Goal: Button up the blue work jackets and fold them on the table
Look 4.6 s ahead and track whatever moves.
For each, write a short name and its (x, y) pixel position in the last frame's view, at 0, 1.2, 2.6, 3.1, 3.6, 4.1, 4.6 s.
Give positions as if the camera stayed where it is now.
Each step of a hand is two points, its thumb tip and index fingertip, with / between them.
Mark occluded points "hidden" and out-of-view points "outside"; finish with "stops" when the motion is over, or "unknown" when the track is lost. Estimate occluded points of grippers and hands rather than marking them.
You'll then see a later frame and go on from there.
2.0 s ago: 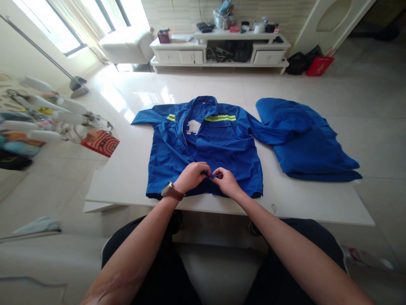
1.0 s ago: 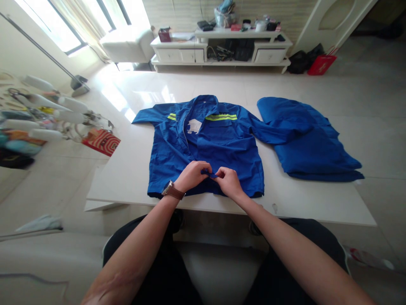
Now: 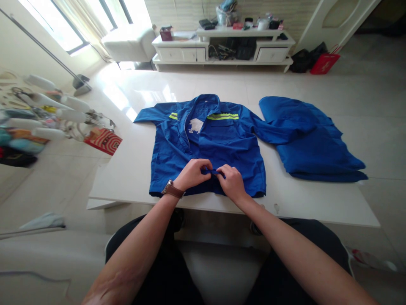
left hand: (209, 173)/(213, 172) (210, 173)/(214, 173) (195, 179)/(195, 176) (204, 185)/(205, 187) (203, 186)/(205, 186) (205, 185)/(206, 186) (205, 181)/(209, 181)
right hand: (218, 173)/(215, 174) (218, 173)/(216, 174) (221, 187)/(218, 186) (213, 188)/(210, 184) (212, 187)/(209, 183) (214, 187)/(206, 185) (214, 179)/(210, 180)

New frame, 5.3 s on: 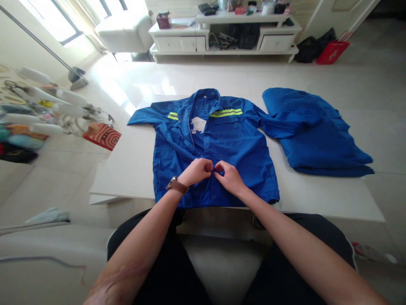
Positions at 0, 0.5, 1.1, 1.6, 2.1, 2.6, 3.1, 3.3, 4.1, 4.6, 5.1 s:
left hand: (208, 173)/(212, 174) (209, 172)/(213, 172) (208, 172)/(212, 173) (217, 169)/(212, 173) (216, 171)/(210, 176) (215, 169)/(212, 173) (216, 167)/(213, 172) (216, 167)/(213, 172) (217, 166)/(211, 172) (214, 167)/(212, 170) (212, 168)/(209, 169)

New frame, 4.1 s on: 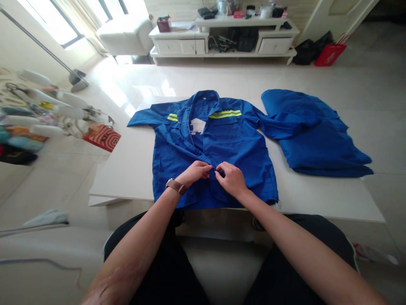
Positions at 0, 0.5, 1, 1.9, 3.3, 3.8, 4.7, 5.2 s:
blue work jacket with yellow stripes: (210, 148) (209, 148) (210, 149) (209, 150) (208, 152) (207, 152) (211, 158) (211, 158)
left hand: (216, 167)/(211, 173) (214, 168)/(211, 171) (211, 169)/(209, 170) (216, 169)/(209, 173) (183, 219)/(183, 211) (207, 183)/(204, 180) (212, 193)/(213, 191) (211, 184)/(211, 185)
right hand: (217, 172)/(216, 173) (217, 171)/(216, 172) (216, 173)/(215, 176) (217, 170)/(216, 173) (222, 180)/(220, 170) (223, 198)/(219, 177) (217, 200)/(213, 200) (219, 196)/(218, 196)

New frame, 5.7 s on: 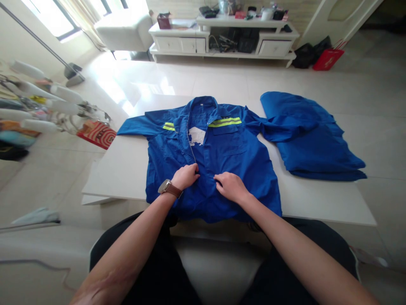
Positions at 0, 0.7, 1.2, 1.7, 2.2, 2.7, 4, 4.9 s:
left hand: (199, 176)/(199, 174) (202, 183)/(200, 181) (206, 178)/(209, 177) (206, 179)/(209, 177) (208, 175)/(209, 176) (210, 174)/(208, 171) (208, 175)/(207, 180) (209, 172)/(207, 176)
right hand: (217, 184)/(214, 180) (213, 181)/(207, 181) (213, 176)/(210, 177) stops

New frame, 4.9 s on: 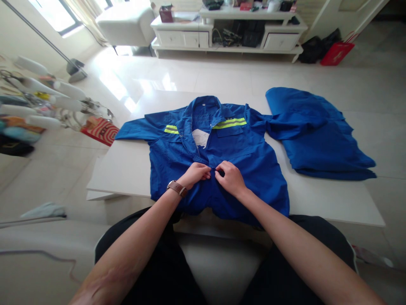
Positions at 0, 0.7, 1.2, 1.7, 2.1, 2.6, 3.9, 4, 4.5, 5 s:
left hand: (212, 169)/(211, 174) (216, 170)/(210, 173) (208, 172)/(211, 172) (209, 175)/(213, 173) (209, 174)/(212, 175) (215, 171)/(212, 173) (214, 169)/(211, 165) stops

